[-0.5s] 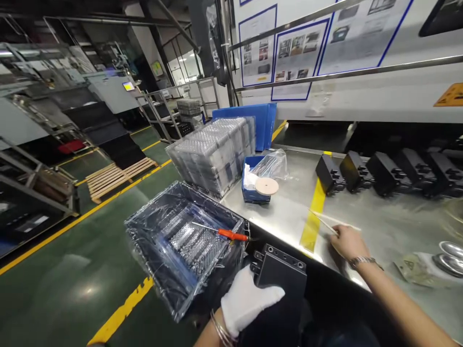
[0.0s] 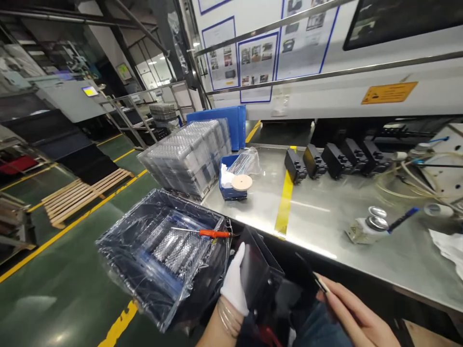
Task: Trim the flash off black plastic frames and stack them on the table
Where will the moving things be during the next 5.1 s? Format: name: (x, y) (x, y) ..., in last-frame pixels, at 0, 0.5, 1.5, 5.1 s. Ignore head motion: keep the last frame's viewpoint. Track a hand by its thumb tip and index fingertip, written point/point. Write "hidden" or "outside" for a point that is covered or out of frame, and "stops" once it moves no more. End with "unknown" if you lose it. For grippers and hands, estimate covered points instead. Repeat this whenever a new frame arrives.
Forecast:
black plastic frame: (260, 284) (243, 280) (249, 297) hidden
slim metal trimming knife: (313, 274) (318, 271) (297, 284) (280, 279)
left hand: (247, 243)/(257, 248) (230, 243)/(246, 247) (232, 264)/(257, 267) unknown
right hand: (326, 298)/(311, 279) (320, 290)/(309, 276) (282, 282)/(280, 280) (291, 286)/(276, 278)

